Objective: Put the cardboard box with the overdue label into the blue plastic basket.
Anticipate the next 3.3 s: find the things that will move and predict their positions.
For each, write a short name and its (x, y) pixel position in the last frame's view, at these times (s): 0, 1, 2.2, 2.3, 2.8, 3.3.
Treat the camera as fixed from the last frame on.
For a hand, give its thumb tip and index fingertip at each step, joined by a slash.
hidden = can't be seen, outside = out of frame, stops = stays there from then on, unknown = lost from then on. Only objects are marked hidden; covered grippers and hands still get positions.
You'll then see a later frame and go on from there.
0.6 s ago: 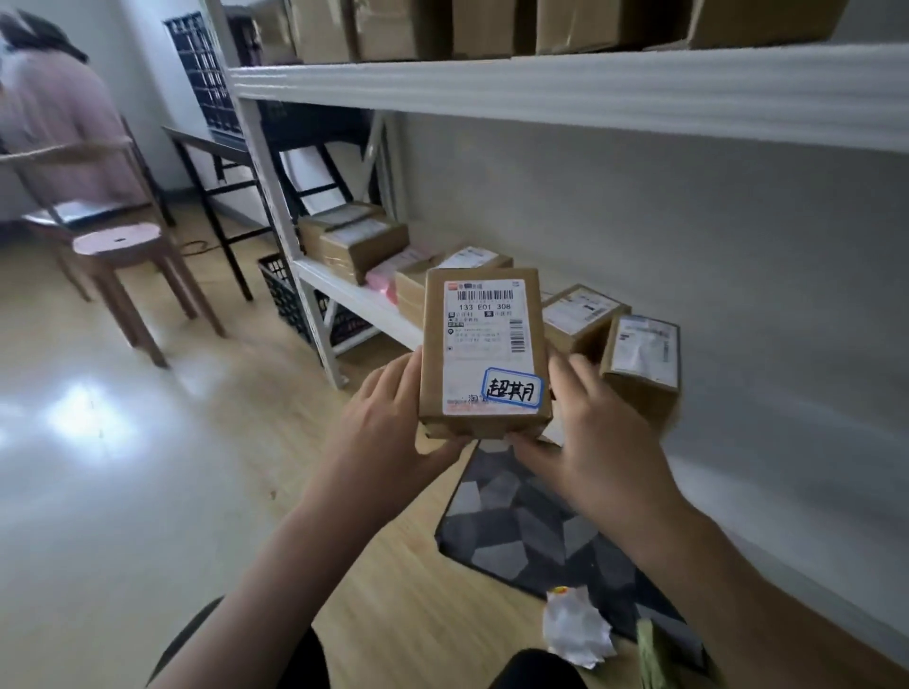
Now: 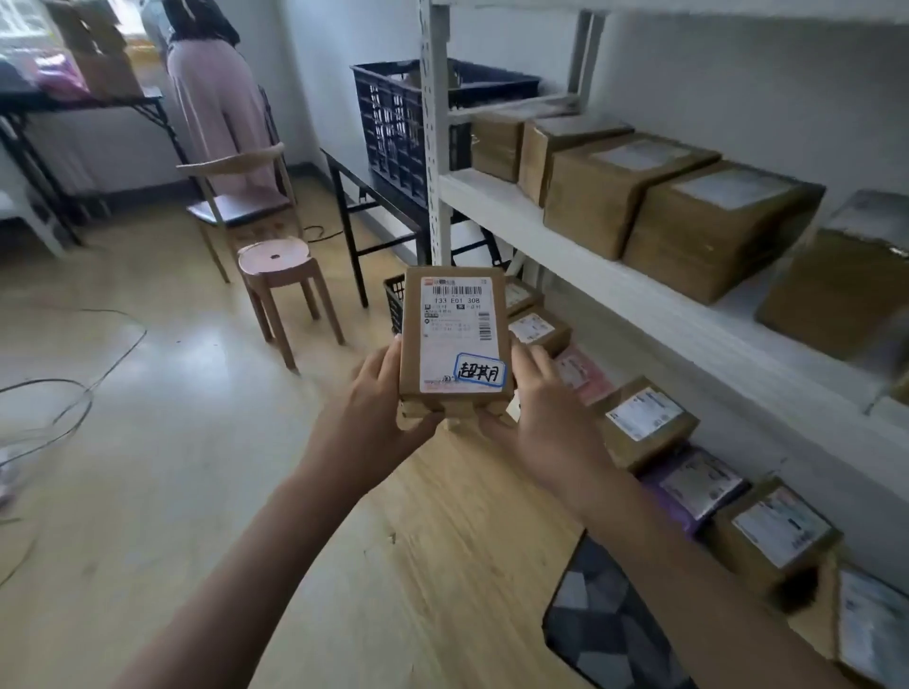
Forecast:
small cardboard box with blue-bordered overdue sticker: (456, 340) outside (439, 32) (445, 41) (456, 59) (451, 56)
left hand: (441, 413)/(412, 334) outside (416, 47)/(432, 34) (423, 54)/(438, 42) (431, 71)/(447, 61) (421, 68)/(440, 55)
right hand: (473, 405)/(501, 335) outside (425, 48)/(451, 39) (431, 55)/(457, 46) (436, 77)/(466, 60) (433, 78)/(464, 60)

